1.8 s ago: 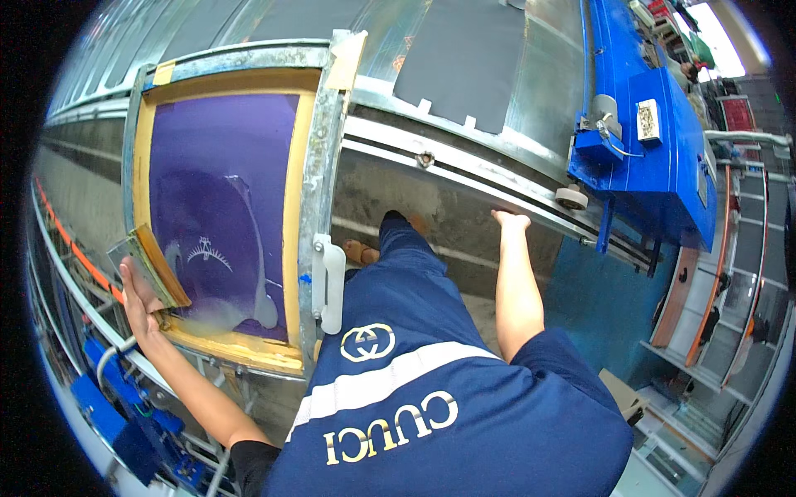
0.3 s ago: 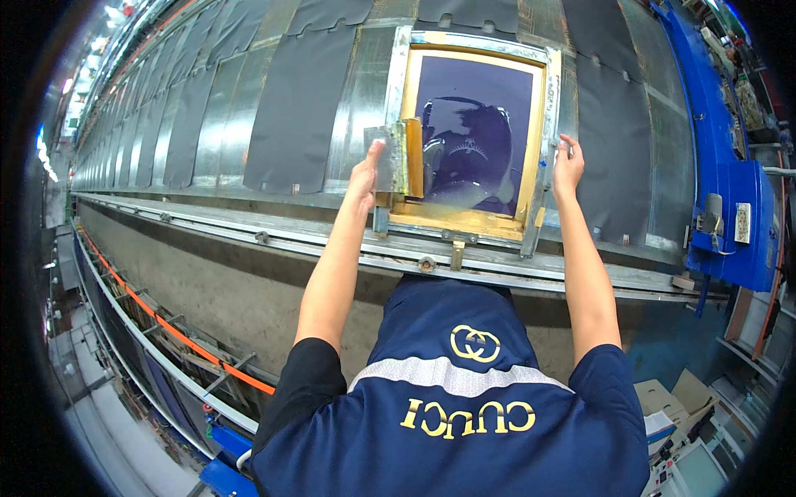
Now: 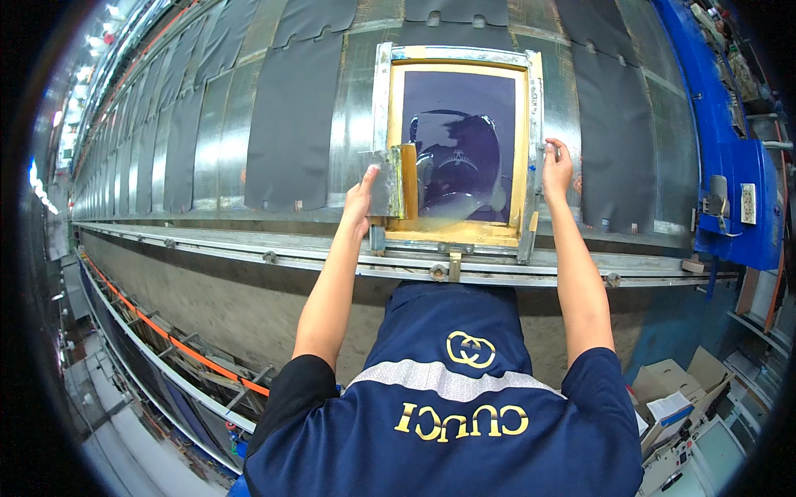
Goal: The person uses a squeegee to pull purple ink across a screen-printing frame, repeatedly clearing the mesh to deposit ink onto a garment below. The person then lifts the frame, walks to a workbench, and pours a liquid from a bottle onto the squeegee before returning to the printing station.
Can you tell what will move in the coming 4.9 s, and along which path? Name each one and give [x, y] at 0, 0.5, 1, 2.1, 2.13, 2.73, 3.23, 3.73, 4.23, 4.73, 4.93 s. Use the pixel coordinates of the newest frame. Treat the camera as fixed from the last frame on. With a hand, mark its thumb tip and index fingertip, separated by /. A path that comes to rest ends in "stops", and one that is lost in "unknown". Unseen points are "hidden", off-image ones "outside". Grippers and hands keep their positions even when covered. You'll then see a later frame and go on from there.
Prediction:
screen-printing frame with purple mesh: [456, 147] [459, 158] [460, 154] [460, 152] [460, 150] [597, 147] [639, 168] stops
squeegee with metal handle: [392, 183] [450, 144] [459, 200] [460, 214] [461, 214] [585, 209] [643, 235] [635, 254] [646, 180] [645, 160] [644, 210]
left hand: [375, 169]/[382, 178] [436, 153]/[445, 139] [447, 196]/[464, 192] [452, 219]/[464, 213] [451, 223]/[464, 216] [571, 233]/[584, 210] [632, 248]/[643, 231] [625, 262]/[641, 246] [635, 186]/[648, 180] [636, 166]/[646, 160] [637, 213]/[647, 207]
right hand: [551, 146]/[550, 143] [545, 149]/[545, 146] [544, 148]/[543, 145] [542, 150]/[540, 148] [543, 150]/[540, 148] [651, 118]/[645, 115] [695, 173]/[691, 170] [688, 174]/[685, 171] stops

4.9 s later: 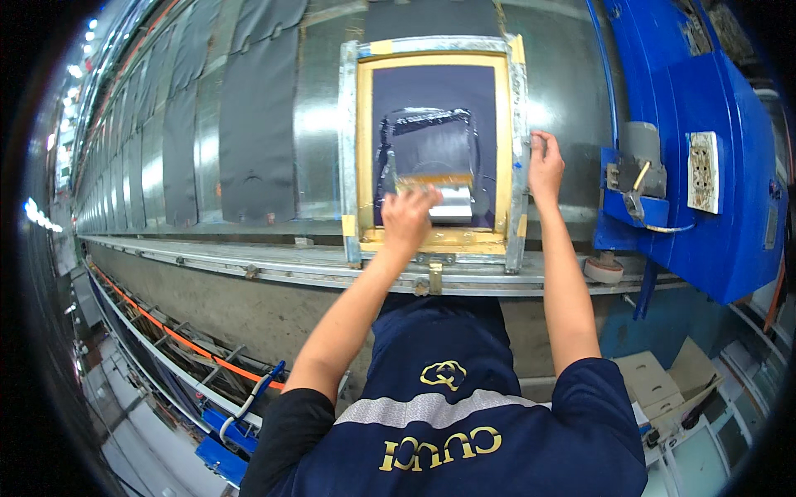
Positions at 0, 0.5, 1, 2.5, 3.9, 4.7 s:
screen-printing frame with purple mesh: [434, 148] [373, 132] [236, 166] [195, 184] [143, 196] [137, 197]
squeegee with metal handle: [434, 196] [372, 216] [241, 218] [186, 213] [138, 229] [136, 193]
left hand: [422, 202]/[437, 192] [365, 236]/[373, 218] [239, 234]/[241, 218] [183, 215]/[185, 210] [138, 235]/[137, 227] [134, 198]/[135, 194]
right hand: [536, 137]/[535, 134] [479, 103]/[480, 99] [269, 138]/[273, 134] [216, 172]/[221, 169] [151, 188]/[154, 185] [148, 190]/[150, 188]

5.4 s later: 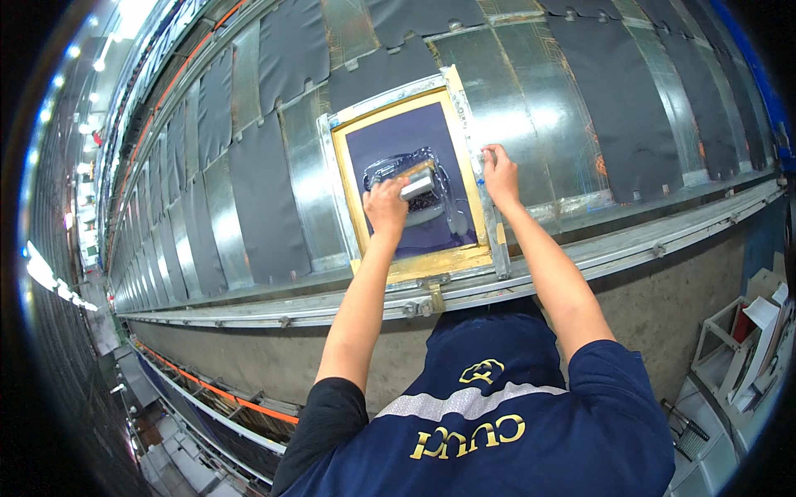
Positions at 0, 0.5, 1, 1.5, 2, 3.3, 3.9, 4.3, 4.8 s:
screen-printing frame with purple mesh: [410, 178] [405, 178] [282, 224] [285, 220] [287, 216] [217, 250] [222, 247] [224, 244] [228, 244]
squeegee with metal handle: [405, 183] [414, 246] [295, 273] [284, 242] [291, 248] [229, 284] [218, 242] [229, 266] [232, 272]
left hand: [396, 195]/[407, 185] [408, 251]/[411, 240] [293, 280]/[293, 268] [280, 249]/[283, 240] [284, 249]/[289, 244] [231, 291]/[229, 283] [218, 251]/[218, 244] [226, 266]/[227, 262] [232, 274]/[232, 271]
right hand: [486, 151]/[486, 149] [478, 133]/[479, 132] [329, 195]/[332, 192] [328, 196]/[332, 194] [331, 194]/[335, 192] [236, 233]/[239, 230] [241, 231]/[244, 229] [243, 230]/[246, 228] [245, 226]/[249, 224]

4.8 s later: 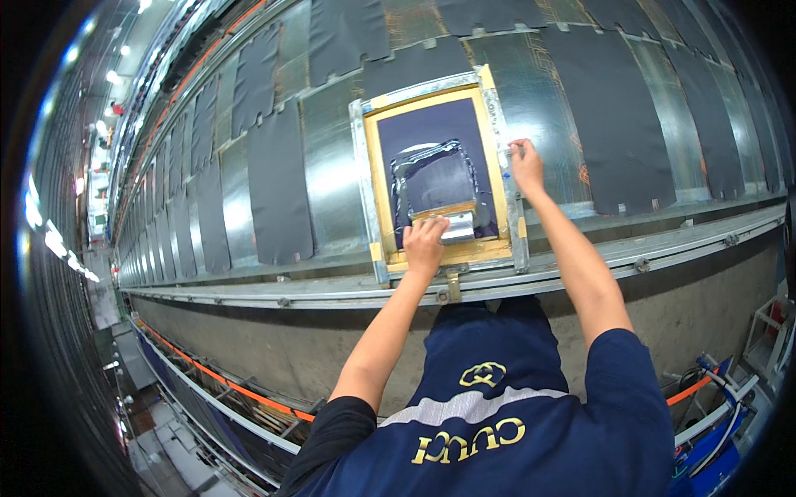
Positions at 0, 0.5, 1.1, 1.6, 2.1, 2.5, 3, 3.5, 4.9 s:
screen-printing frame with purple mesh: [437, 174] [326, 199] [284, 215] [285, 214] [285, 215] [286, 213] [218, 239] stops
squeegee with metal handle: [444, 225] [342, 251] [288, 276] [283, 232] [281, 214] [284, 260] [226, 270] [220, 270] [215, 273]
left hand: [438, 229]/[446, 221] [342, 262]/[342, 247] [284, 281]/[289, 272] [278, 236]/[283, 232] [278, 222]/[282, 215] [282, 265]/[284, 257] [226, 276]/[225, 268] [219, 273]/[220, 268] [216, 278]/[213, 271]
right hand: [514, 143]/[514, 143] [387, 160]/[391, 158] [326, 190]/[331, 189] [328, 191]/[332, 190] [327, 189]/[332, 187] [319, 180]/[324, 178] [236, 220]/[239, 218] [235, 224]/[239, 222] [220, 220]/[225, 217]

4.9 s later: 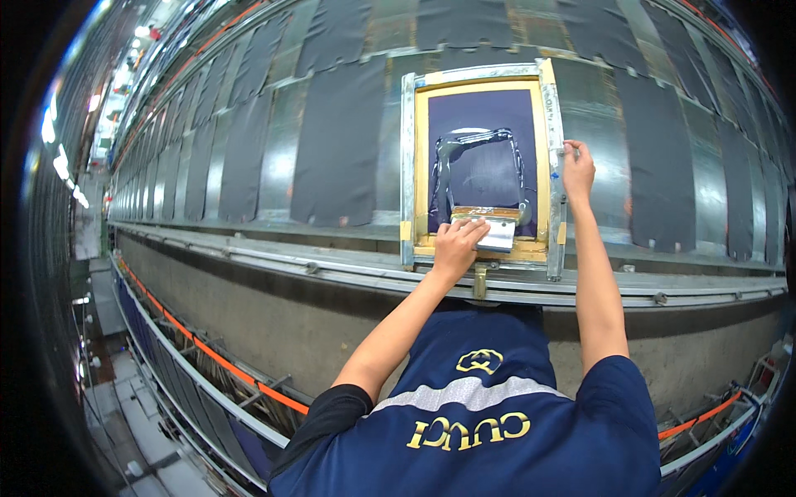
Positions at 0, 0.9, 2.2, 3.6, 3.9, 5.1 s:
screen-printing frame with purple mesh: [483, 165] [358, 166] [367, 172] [261, 177] [260, 176] [194, 184]
squeegee with metal handle: [484, 230] [342, 220] [347, 220] [250, 183] [249, 183] [185, 201]
left hand: [471, 240]/[484, 226] [330, 225]/[340, 215] [342, 223]/[349, 216] [245, 186]/[250, 182] [245, 187]/[249, 182] [185, 206]/[184, 209]
right hand: [564, 147]/[564, 147] [417, 156]/[419, 156] [435, 147]/[436, 148] [290, 162]/[295, 162] [289, 161]/[295, 161] [216, 173]/[220, 172]

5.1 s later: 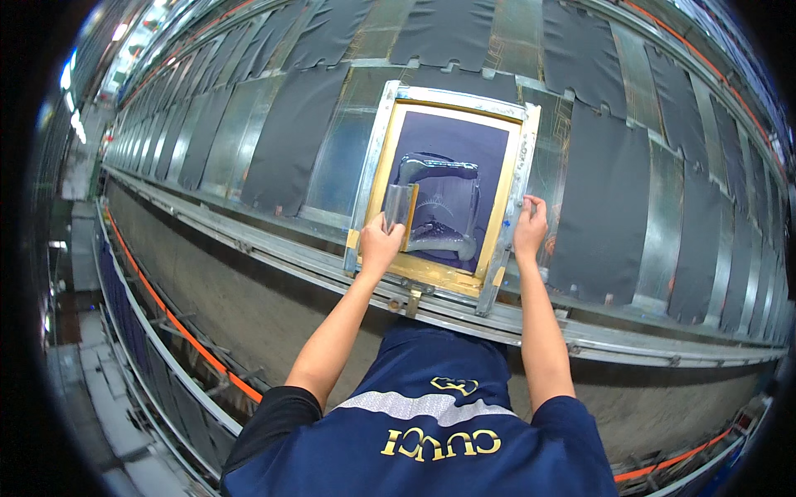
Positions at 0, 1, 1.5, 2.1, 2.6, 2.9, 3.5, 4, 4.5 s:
screen-printing frame with purple mesh: [444, 190] [440, 188] [443, 193] [440, 197] [441, 197] [442, 195] [308, 166] [297, 169] [301, 169]
squeegee with metal handle: [399, 215] [448, 187] [438, 207] [435, 225] [440, 202] [425, 245] [292, 211] [280, 197] [284, 200]
left hand: [399, 225]/[390, 231] [436, 190]/[448, 183] [427, 208]/[441, 204] [425, 225]/[436, 224] [429, 205]/[440, 201] [417, 249]/[427, 243] [287, 223]/[293, 210] [275, 202]/[282, 196] [281, 197]/[286, 195]
right hand: [529, 200]/[528, 199] [519, 196]/[519, 196] [522, 199]/[523, 199] [523, 201]/[523, 202] [523, 199]/[524, 198] [528, 191]/[527, 190] [361, 162]/[365, 162] [345, 162]/[350, 162] [350, 164]/[354, 165]

